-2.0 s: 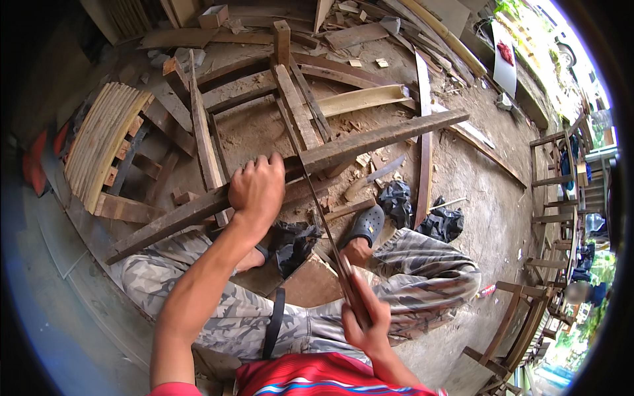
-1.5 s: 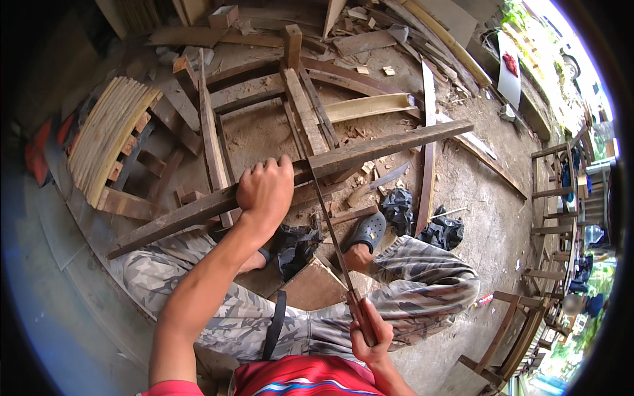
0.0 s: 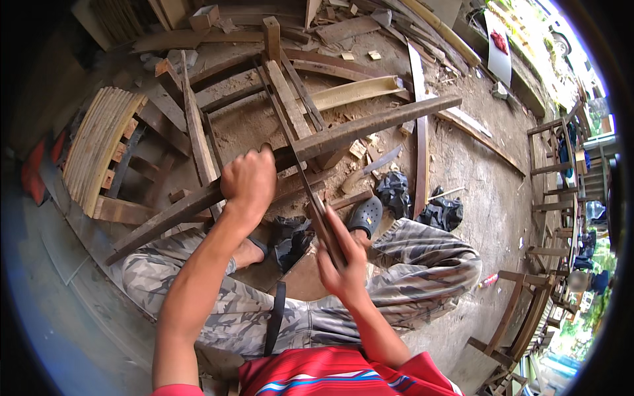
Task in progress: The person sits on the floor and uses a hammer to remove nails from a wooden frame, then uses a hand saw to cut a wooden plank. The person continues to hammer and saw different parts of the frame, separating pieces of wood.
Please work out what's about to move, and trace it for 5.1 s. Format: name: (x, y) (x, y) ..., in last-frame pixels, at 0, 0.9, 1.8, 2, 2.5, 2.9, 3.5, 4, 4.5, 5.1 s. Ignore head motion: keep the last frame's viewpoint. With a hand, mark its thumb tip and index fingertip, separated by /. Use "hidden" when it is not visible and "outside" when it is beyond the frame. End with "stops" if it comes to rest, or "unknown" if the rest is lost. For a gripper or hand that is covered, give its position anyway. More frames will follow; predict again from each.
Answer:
hand saw with wooden handle: (302, 178) (338, 251) (316, 247) (315, 247) (313, 242) (310, 236) (306, 228) (304, 231) (302, 216) (309, 217)
long dark curved wooden plank: (289, 155) (278, 140) (277, 163) (276, 164) (274, 161) (276, 160) (277, 160) (278, 160) (276, 165) (270, 170)
left hand: (260, 164)/(261, 163) (252, 151)/(252, 151) (250, 179)/(249, 174) (276, 187)/(253, 171) (268, 176)/(266, 153) (269, 174)/(265, 153) (269, 163)/(265, 156) (257, 144)/(251, 155) (262, 148)/(255, 156) (273, 166)/(264, 152)
right hand: (326, 253)/(333, 216) (353, 296)/(358, 256) (336, 327)/(348, 297) (333, 326)/(346, 296) (328, 332)/(345, 295) (337, 346)/(349, 292) (329, 334)/(342, 296) (327, 334)/(341, 296) (332, 323)/(342, 296) (339, 324)/(344, 295)

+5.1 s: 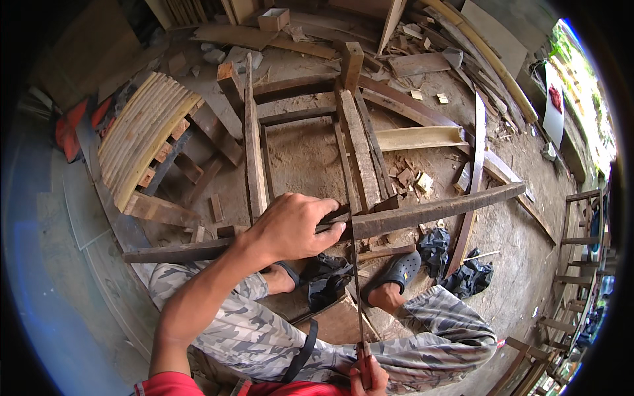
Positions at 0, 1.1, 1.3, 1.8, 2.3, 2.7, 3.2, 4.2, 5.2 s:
hand saw with wooden handle: (356, 269) (362, 277) (364, 279) (362, 268) (360, 282) (355, 247) (352, 246) (362, 291) (360, 285)
long dark curved wooden plank: (337, 230) (336, 235) (337, 236) (338, 229) (339, 212) (339, 211) (336, 210) (335, 208) (331, 208)
left hand: (342, 228)/(333, 207) (330, 252)/(324, 238) (330, 255)/(328, 244) (334, 245)/(333, 233) (309, 223)/(304, 218) (307, 220)/(305, 217) (304, 218)/(303, 216) stops
right hand: (355, 372)/(370, 351) (356, 370)/(358, 363) (356, 371)/(358, 365) (366, 368)/(362, 368) (361, 387)/(380, 363) (355, 327)/(371, 294) (355, 322)/(374, 288) (368, 365)/(383, 343) (371, 375)/(382, 355)

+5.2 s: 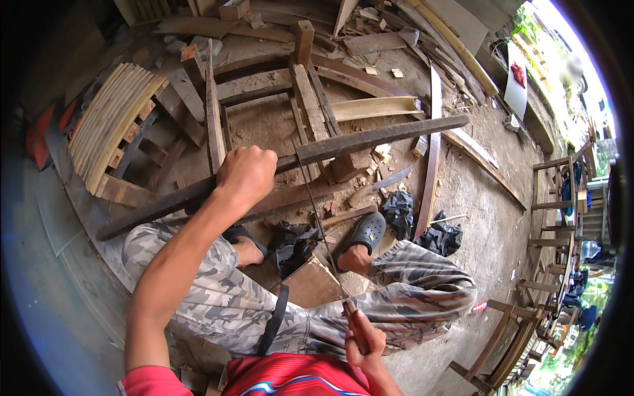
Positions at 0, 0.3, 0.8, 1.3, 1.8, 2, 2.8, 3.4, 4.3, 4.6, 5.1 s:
hand saw with wooden handle: (323, 236) (306, 178) (300, 159) (292, 149) (322, 224) (321, 213) (320, 226) (306, 191) (277, 158) (276, 150) (280, 160)
long dark curved wooden plank: (287, 161) (289, 156) (286, 153) (282, 151) (288, 140) (272, 141) (269, 151) (270, 156) (261, 143) (257, 137) (263, 144)
left hand: (261, 169)/(261, 169) (259, 168)/(260, 168) (264, 170)/(255, 163) (254, 161)/(254, 162) (261, 165)/(251, 151) (253, 161)/(242, 151) (255, 167)/(245, 158) (250, 171)/(241, 162) (251, 148)/(248, 146) (258, 146)/(248, 140) (263, 155)/(250, 150)
right hand: (349, 331)/(356, 305) (320, 260)/(330, 222) (317, 241)/(326, 199) (309, 216)/(318, 175) (316, 299)/(333, 261) (325, 306)/(345, 261) (337, 319)/(349, 276) (313, 257)/(324, 212) (291, 214)/(295, 182) (291, 205)/(294, 173) (292, 211)/(298, 178)

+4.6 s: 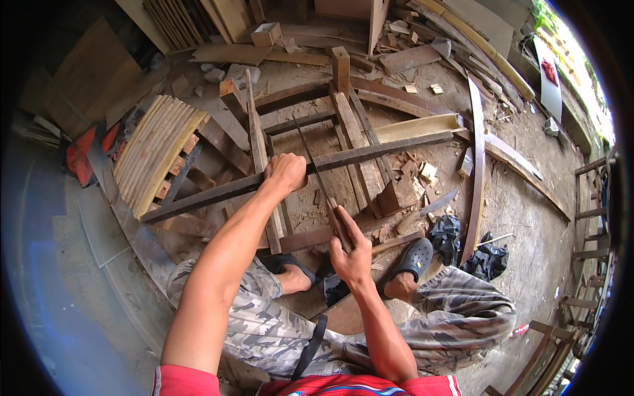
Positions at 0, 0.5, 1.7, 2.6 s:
long dark curved wooden plank: (303, 169) (309, 176) (313, 178) (316, 189)
left hand: (305, 179)/(294, 173) (309, 187)/(297, 182) (298, 178)/(298, 189) (307, 187)/(310, 194)

